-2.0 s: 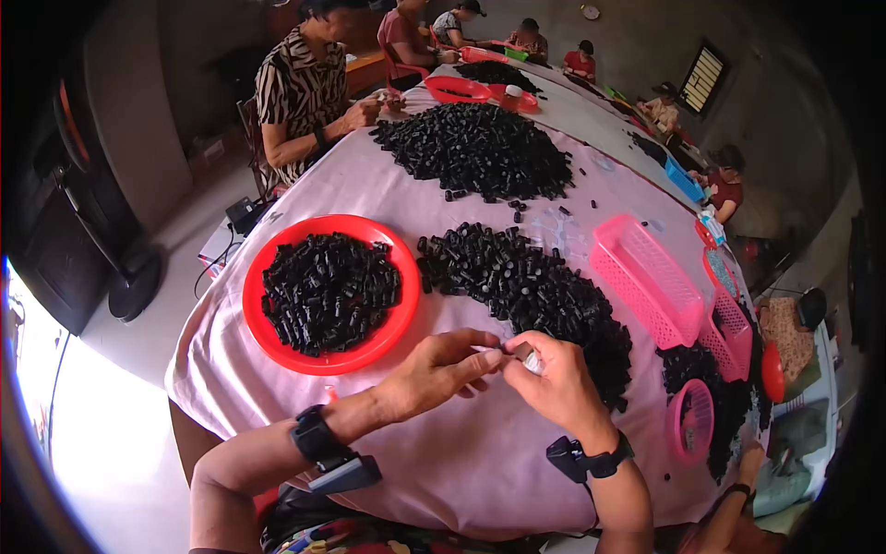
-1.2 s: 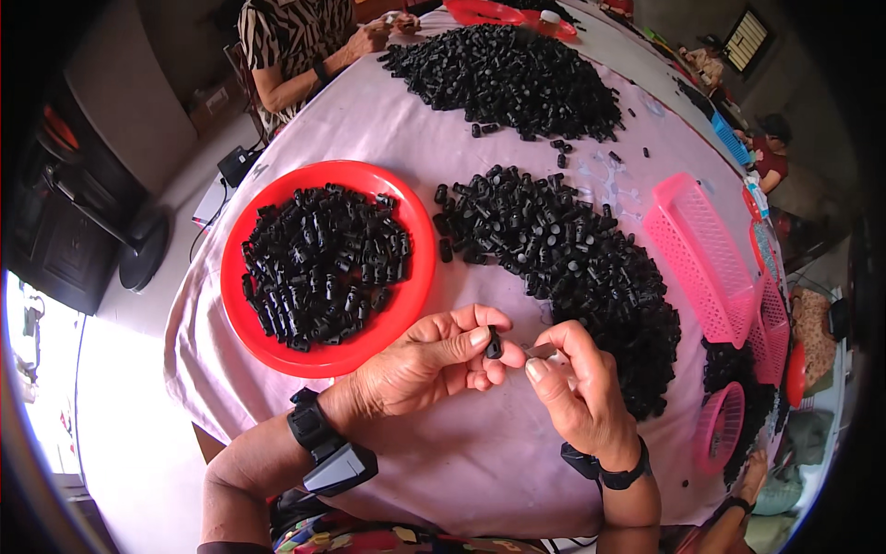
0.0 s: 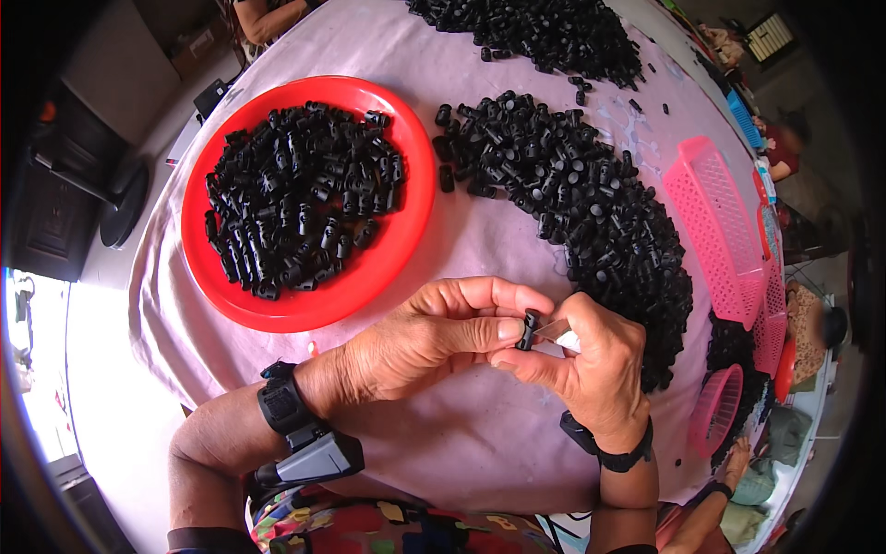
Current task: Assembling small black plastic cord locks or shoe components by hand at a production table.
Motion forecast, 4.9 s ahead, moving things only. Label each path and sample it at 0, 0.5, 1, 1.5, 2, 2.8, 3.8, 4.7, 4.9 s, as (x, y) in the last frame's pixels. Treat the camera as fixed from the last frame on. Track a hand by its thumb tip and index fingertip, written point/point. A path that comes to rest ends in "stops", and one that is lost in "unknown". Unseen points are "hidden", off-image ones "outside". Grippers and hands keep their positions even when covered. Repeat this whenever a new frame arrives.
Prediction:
small knife with white handle: (565, 337) (565, 337) (576, 345) (582, 353) (589, 355) (561, 387) (565, 339) stops
left hand: (518, 325)/(549, 302) (519, 324)/(549, 306) (512, 314)/(540, 299) (507, 307)/(537, 308) (505, 317)/(538, 288) (506, 315)/(535, 293) (513, 326)/(545, 308) (510, 331)/(542, 314) (510, 331)/(540, 316)
right hand: (498, 357)/(556, 335) (497, 359)/(564, 338) (508, 350)/(553, 326) (534, 332)/(546, 311) (534, 338)/(547, 297) (536, 347)/(534, 328) (497, 365)/(564, 344) stops

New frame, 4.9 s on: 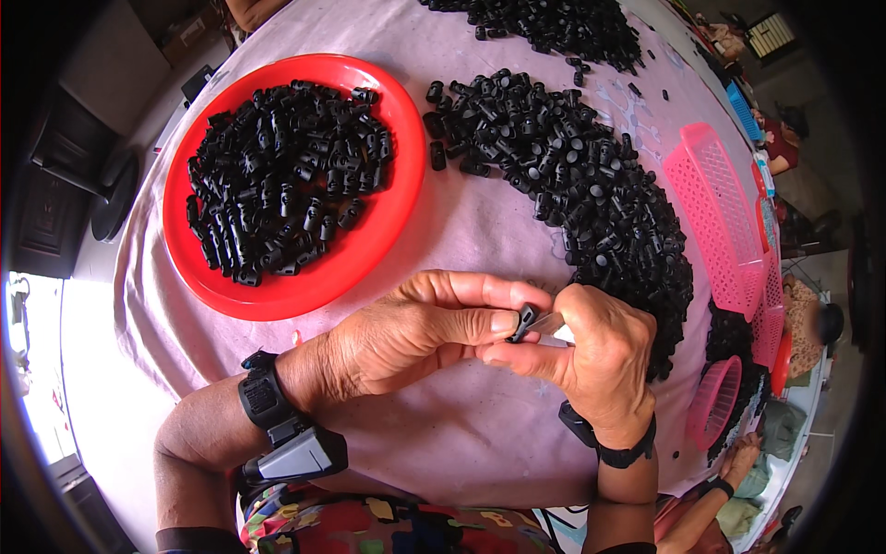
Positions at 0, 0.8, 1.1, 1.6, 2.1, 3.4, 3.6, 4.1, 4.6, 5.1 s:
small knife with white handle: (561, 330) (559, 331) (555, 333) (558, 330) (557, 329) (557, 330) (558, 330) (570, 343) (580, 349) (590, 346)
left hand: (506, 317)/(538, 302) (510, 318)/(542, 302) (512, 318)/(541, 299) (508, 319)/(539, 299) (508, 319)/(540, 300) (508, 314)/(540, 299) (509, 315)/(541, 300) (504, 304)/(533, 287) (497, 285)/(530, 294) (498, 304)/(532, 289)
right hand: (493, 352)/(566, 335) (485, 357)/(568, 333) (484, 360)/(565, 334) (490, 355)/(563, 335) (489, 351)/(561, 334) (490, 351)/(560, 335) (491, 349)/(562, 333) (501, 343)/(553, 326) (526, 331)/(541, 306) (533, 331)/(552, 296)

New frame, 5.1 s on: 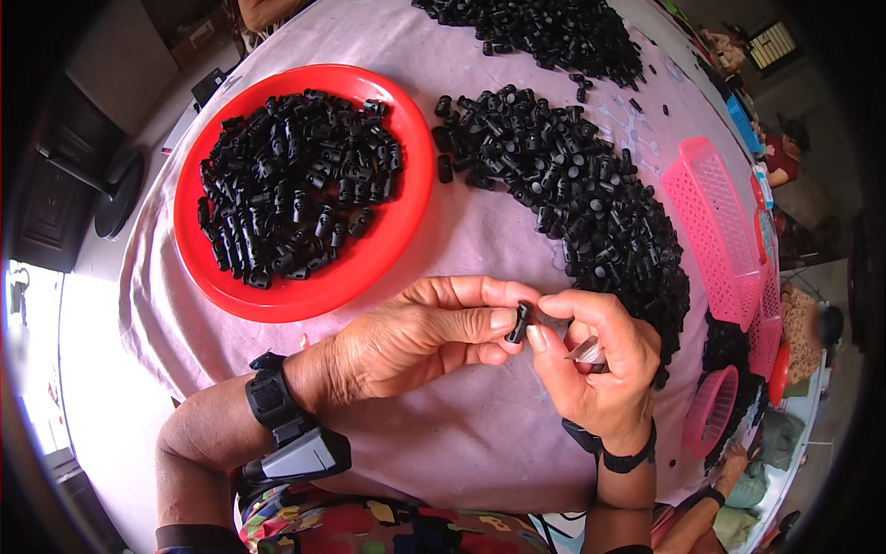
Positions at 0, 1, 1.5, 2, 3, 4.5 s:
small knife with white handle: (588, 352) (560, 337) stops
right hand: (534, 337)/(553, 303) (490, 366)/(563, 339) (491, 363)/(564, 338) stops

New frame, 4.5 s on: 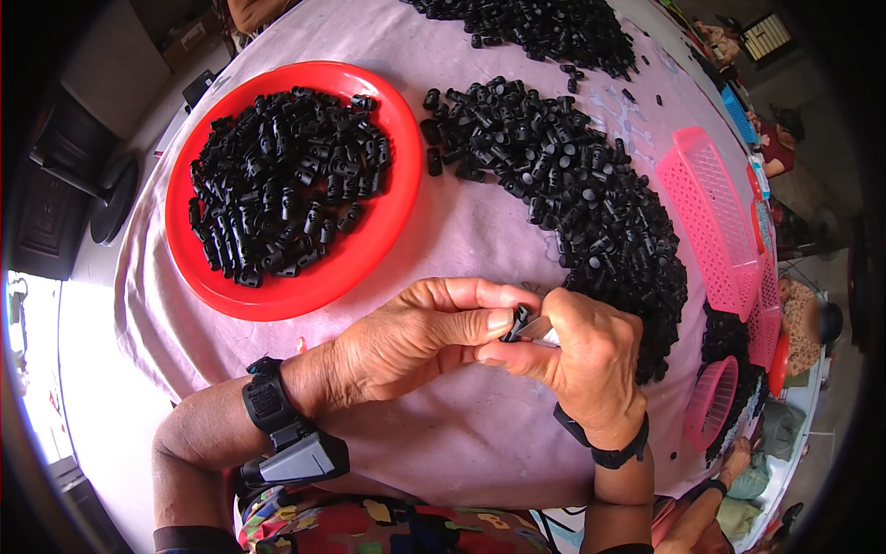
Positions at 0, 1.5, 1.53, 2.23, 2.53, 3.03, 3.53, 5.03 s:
small knife with white handle: (548, 332) (578, 341) (575, 340) (585, 339) (590, 344) (561, 334) (559, 330) (553, 331)
left hand: (502, 312)/(536, 301) (501, 313)/(526, 312) (502, 312)/(526, 311) (498, 336)/(523, 305) (500, 334)/(520, 303) (503, 323)/(529, 300) stops
right hand: (482, 354)/(553, 336) (526, 327)/(531, 306) (526, 326)/(533, 304) (530, 318)/(539, 300) (535, 322)/(545, 296) (489, 360)/(555, 325) (487, 361)/(556, 325) (484, 354)/(558, 335)

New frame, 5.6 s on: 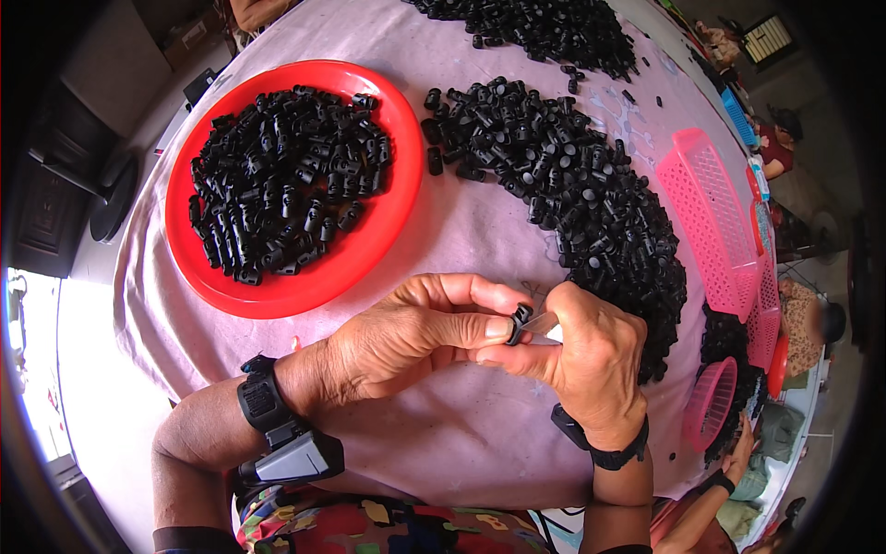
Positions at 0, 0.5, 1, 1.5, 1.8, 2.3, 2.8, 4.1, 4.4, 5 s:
small knife with white handle: (552, 330) (555, 330) (554, 330) (560, 331) (567, 352) (582, 347) (599, 282) (601, 348) (591, 353) (571, 330)
black plastic cord lock: (518, 324) (520, 326) (520, 324) (518, 323) (520, 325) (513, 348) (339, 175) hidden hidden hidden
black plastic cord lock: hidden hidden hidden hidden hidden hidden hidden (544, 301) (532, 295) (523, 310)
left hand: (498, 324)/(521, 305) (496, 326)/(523, 307) (500, 322)/(528, 302) (498, 319)/(525, 300) (500, 320)/(522, 309) (504, 328)/(530, 316) (324, 187)/(340, 142) (526, 284)/(552, 288) (517, 279)/(541, 284) (509, 299)/(537, 298)
right hand: (483, 353)/(559, 333) (485, 357)/(556, 332) (484, 355)/(556, 332) (486, 356)/(548, 315) (503, 338)/(520, 304) (521, 331)/(519, 311) (586, 278)/(600, 273) (557, 341)/(570, 289) (542, 324)/(557, 278) (503, 348)/(561, 323)

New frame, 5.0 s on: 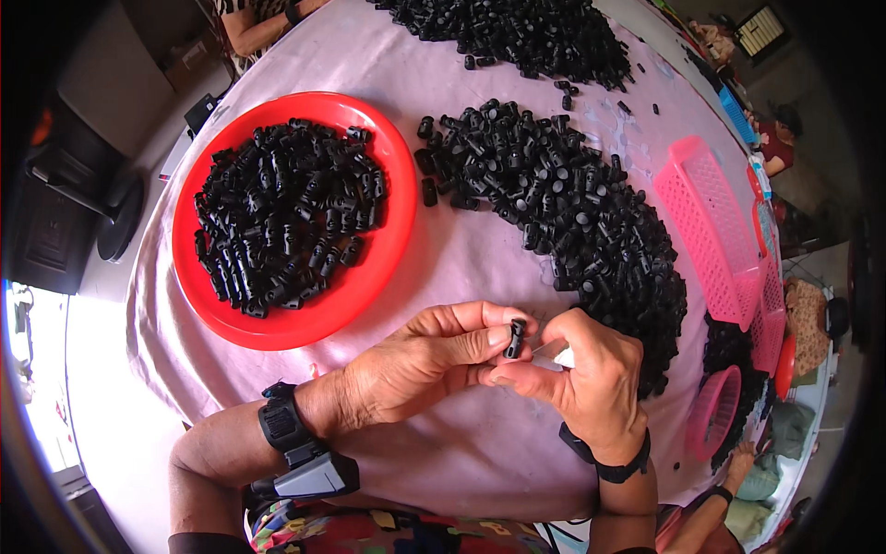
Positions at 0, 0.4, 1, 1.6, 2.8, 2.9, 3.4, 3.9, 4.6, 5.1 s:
small knife with white handle: (562, 355) (555, 352) (554, 354) (553, 355) (564, 373) (567, 374) (575, 380) (578, 371) (556, 355) (556, 353)
left hand: (500, 329)/(529, 325) (504, 340)/(530, 330) (505, 341)/(530, 334) (507, 343)/(532, 334) (498, 330)/(523, 322) (494, 323)/(522, 319) (500, 338)/(529, 334) (496, 337)/(524, 315) (507, 352)/(535, 327) (507, 351)/(535, 327)
right hand: (496, 374)/(553, 348) (490, 384)/(555, 348) (488, 383)/(558, 351) (487, 382)/(562, 353) (505, 362)/(543, 344) (513, 357)/(540, 338) (525, 359)/(532, 328) (525, 356)/(545, 328) (490, 388)/(555, 352) (489, 386)/(557, 350)

